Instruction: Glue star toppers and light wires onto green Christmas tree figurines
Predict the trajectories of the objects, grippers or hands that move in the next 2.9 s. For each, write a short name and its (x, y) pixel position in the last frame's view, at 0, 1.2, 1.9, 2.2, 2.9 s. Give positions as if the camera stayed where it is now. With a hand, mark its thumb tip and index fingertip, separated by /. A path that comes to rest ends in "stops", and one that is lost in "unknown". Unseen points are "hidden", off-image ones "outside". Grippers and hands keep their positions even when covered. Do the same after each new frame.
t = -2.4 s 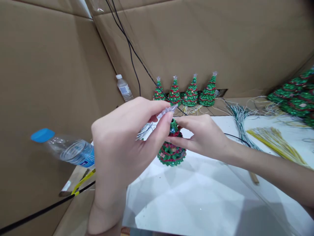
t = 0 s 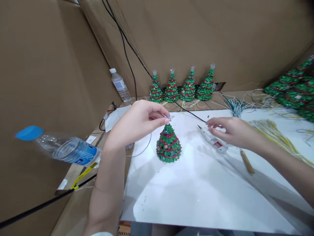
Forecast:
white hot glue gun: (216, 140) (254, 86) (228, 110) (220, 121) (209, 127)
left hand: (171, 121)/(171, 122) (170, 118)/(170, 120) (169, 114)/(168, 119) (169, 114)/(168, 120) (166, 113)/(169, 118)
right hand: (210, 129)/(206, 127) (226, 94)/(226, 98) (208, 107)/(207, 98) (204, 106)/(202, 104) (196, 112)/(197, 115)

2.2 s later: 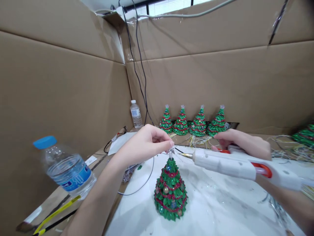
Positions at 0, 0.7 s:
white hot glue gun: (238, 167) (226, 174)
right hand: (217, 144)/(214, 142) (208, 149)/(210, 154)

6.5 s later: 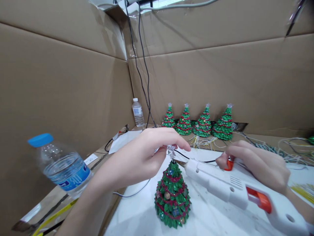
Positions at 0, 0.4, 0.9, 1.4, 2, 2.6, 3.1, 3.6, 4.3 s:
clear star topper: (171, 151) (172, 151) (172, 152) (170, 146) (169, 143) (170, 144) (171, 143) (171, 143) (173, 146)
white hot glue gun: (235, 187) (235, 187) (235, 186) (235, 188) (235, 187) (234, 184) (234, 184) (235, 184) (236, 181)
left hand: (163, 148)/(188, 155) (176, 146)/(190, 150) (173, 145)/(177, 141) (172, 147)/(182, 147) (177, 145)/(183, 145) (177, 146)/(185, 148) (173, 146)/(186, 148) (172, 144)/(187, 146) (170, 143)/(188, 147)

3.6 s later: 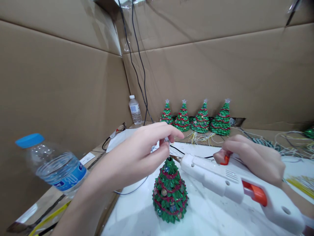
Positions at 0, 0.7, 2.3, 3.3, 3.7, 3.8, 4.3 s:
white hot glue gun: (231, 181) (232, 178) (234, 178) (232, 177) (230, 175) (229, 175) (235, 176)
left hand: (167, 142)/(182, 144) (165, 141)/(183, 144) (162, 141)/(180, 143) (162, 141)/(179, 142) (161, 141)/(179, 144) (161, 141)/(179, 144) (159, 139)/(177, 143)
right hand: (232, 150)/(221, 153) (235, 149)/(221, 150) (230, 148)/(229, 158) (225, 150)/(227, 155) (230, 148)/(226, 153) (228, 149)/(224, 153) (224, 149)/(228, 151)

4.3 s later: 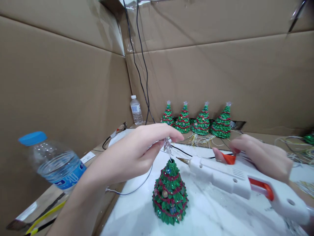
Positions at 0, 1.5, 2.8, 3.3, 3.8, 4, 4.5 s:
clear star topper: (167, 144) (171, 150) (173, 156) stops
white hot glue gun: (237, 179) (196, 182) stops
left hand: (162, 141)/(180, 145) (168, 146)/(182, 142) (171, 152)/(183, 149) (172, 152)/(183, 151) (171, 152)/(182, 150) (171, 153)/(182, 152) (172, 153)/(184, 155)
right hand: (226, 153)/(229, 154) (185, 145)/(181, 145) (177, 154)/(185, 163) (176, 159)/(187, 166) (176, 160)/(186, 165) (177, 157)/(185, 163) (177, 157)/(185, 162)

